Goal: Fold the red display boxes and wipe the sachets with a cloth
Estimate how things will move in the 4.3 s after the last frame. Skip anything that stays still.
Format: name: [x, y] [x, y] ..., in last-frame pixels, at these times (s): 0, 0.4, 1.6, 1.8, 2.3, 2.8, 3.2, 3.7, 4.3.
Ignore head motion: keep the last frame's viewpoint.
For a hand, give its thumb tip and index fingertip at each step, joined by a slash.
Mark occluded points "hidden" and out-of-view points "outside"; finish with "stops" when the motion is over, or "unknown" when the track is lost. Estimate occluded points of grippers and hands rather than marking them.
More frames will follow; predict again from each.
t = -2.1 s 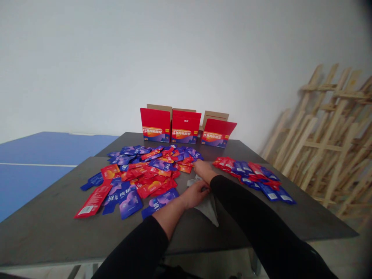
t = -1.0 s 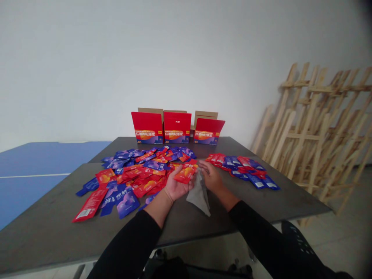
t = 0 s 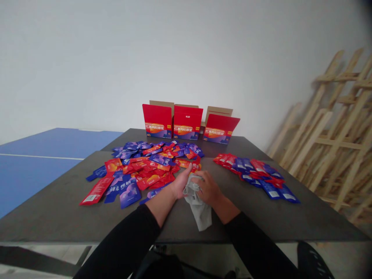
grey cloth: [198, 201] [205, 194] [205, 195] [207, 191] [203, 205] [210, 196] [209, 189] [205, 195] [203, 204]
red sachet: [195, 168] [195, 184] [194, 182] [194, 181] [188, 175] [191, 191] [186, 176] [184, 166] [192, 175]
left hand: [192, 165]/[201, 176] [199, 170]/[209, 178] unknown
right hand: [196, 187]/[190, 181] [208, 174]/[206, 168] [208, 172]/[208, 167] [212, 170]/[213, 165] [195, 186]/[191, 182] [210, 172]/[208, 167] [219, 171]/[217, 166] [209, 172]/[209, 168] [198, 183]/[192, 179]

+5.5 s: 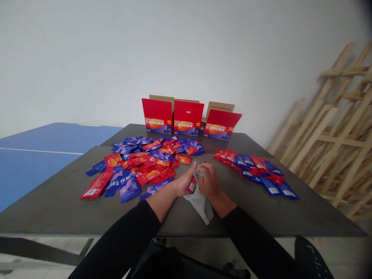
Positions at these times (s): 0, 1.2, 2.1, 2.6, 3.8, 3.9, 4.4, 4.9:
grey cloth: [199, 201] [206, 199] [206, 201] [205, 201] [204, 199] [204, 194] [199, 204] [210, 185]
red sachet: [192, 184] [204, 169] [239, 183] stops
red sachet: [184, 160] [184, 160] [184, 160] [181, 158] [186, 164] [185, 164] [197, 171] [199, 177]
left hand: [196, 164]/[206, 176] [205, 173]/[205, 167] [202, 181]/[210, 180] [198, 181]/[206, 182] [178, 155]/[191, 156] [179, 155]/[191, 157] [197, 164]/[208, 175] [203, 175]/[208, 169]
right hand: [198, 173]/[195, 170] [216, 163]/[213, 166] [196, 163]/[195, 162] [187, 164]/[187, 162] [203, 179]/[202, 168] [208, 175]/[207, 165] [198, 179]/[194, 173] [218, 162]/[219, 161]

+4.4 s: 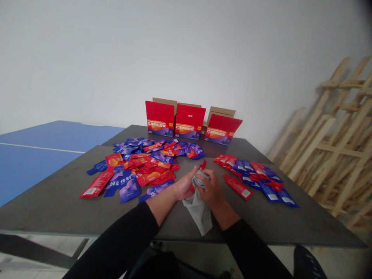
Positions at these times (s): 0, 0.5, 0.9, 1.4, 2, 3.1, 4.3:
grey cloth: [199, 208] [209, 189] [203, 207] [207, 196] [202, 199] [204, 190] [202, 207]
red sachet: [198, 174] [200, 180] [193, 168] [197, 182] [189, 170] [189, 174] [195, 174]
left hand: [197, 167]/[209, 179] [203, 178]/[209, 173] [194, 166]/[198, 162] [199, 176]/[205, 173] [189, 162]/[191, 163] [191, 163]/[198, 169] [193, 164]/[197, 160]
right hand: [198, 182]/[195, 176] [218, 166]/[219, 165] [194, 187]/[192, 182] [209, 172]/[209, 168] [207, 176]/[207, 173] [212, 172]/[213, 168] [205, 174]/[202, 177]

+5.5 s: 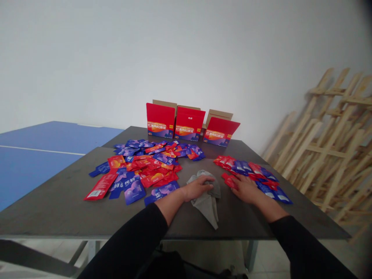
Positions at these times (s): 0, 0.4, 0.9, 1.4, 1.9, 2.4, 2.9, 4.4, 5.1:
grey cloth: [206, 200] [206, 202] [206, 204] [205, 203] [205, 204] [205, 193] [202, 201] [203, 199] [204, 190]
red sachet: [229, 181] hidden hidden hidden [236, 189] stops
red sachet: [192, 156] [192, 156] [190, 157] [191, 162] [193, 170] [190, 169] [201, 174] [198, 188] [192, 169]
left hand: [214, 187]/[216, 181] [214, 191]/[218, 188] [213, 193]/[221, 191] [212, 183]/[215, 182] [183, 160]/[194, 161] [183, 157]/[192, 157] [198, 165]/[210, 172] [204, 171]/[213, 181] [189, 162]/[192, 162]
right hand: [232, 189]/[230, 178] [205, 164]/[203, 167] [188, 158]/[192, 151] unknown

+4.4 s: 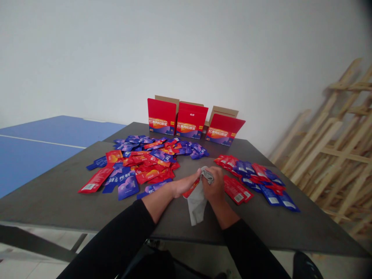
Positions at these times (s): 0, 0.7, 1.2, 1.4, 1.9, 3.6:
grey cloth: [198, 200] [200, 190] [198, 204] [198, 204] [204, 194] [197, 208]
red sachet: [191, 188] [187, 167] [191, 167] [194, 179] [197, 180] hidden
left hand: [201, 170]/[211, 181] [186, 160]/[189, 160] [191, 161]/[197, 163] [199, 167]/[205, 171] [199, 168]/[206, 177] unknown
right hand: [204, 175]/[205, 169] [212, 169]/[214, 166] [196, 186]/[192, 179] [199, 183]/[195, 176] [212, 170]/[214, 166] [194, 184]/[197, 167]

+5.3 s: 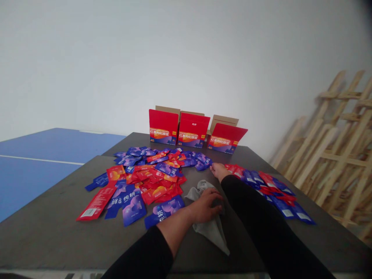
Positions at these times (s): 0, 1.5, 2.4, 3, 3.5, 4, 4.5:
grey cloth: [210, 222] hidden [211, 219] [217, 205] [206, 229] [210, 214] [211, 225]
blue-purple sachet: [205, 161] [195, 181] [205, 196] [207, 193] [204, 198] [202, 202] [198, 183]
left hand: [222, 210]/[226, 202] [186, 169]/[202, 171] [208, 181]/[218, 190] [208, 182]/[216, 188] unknown

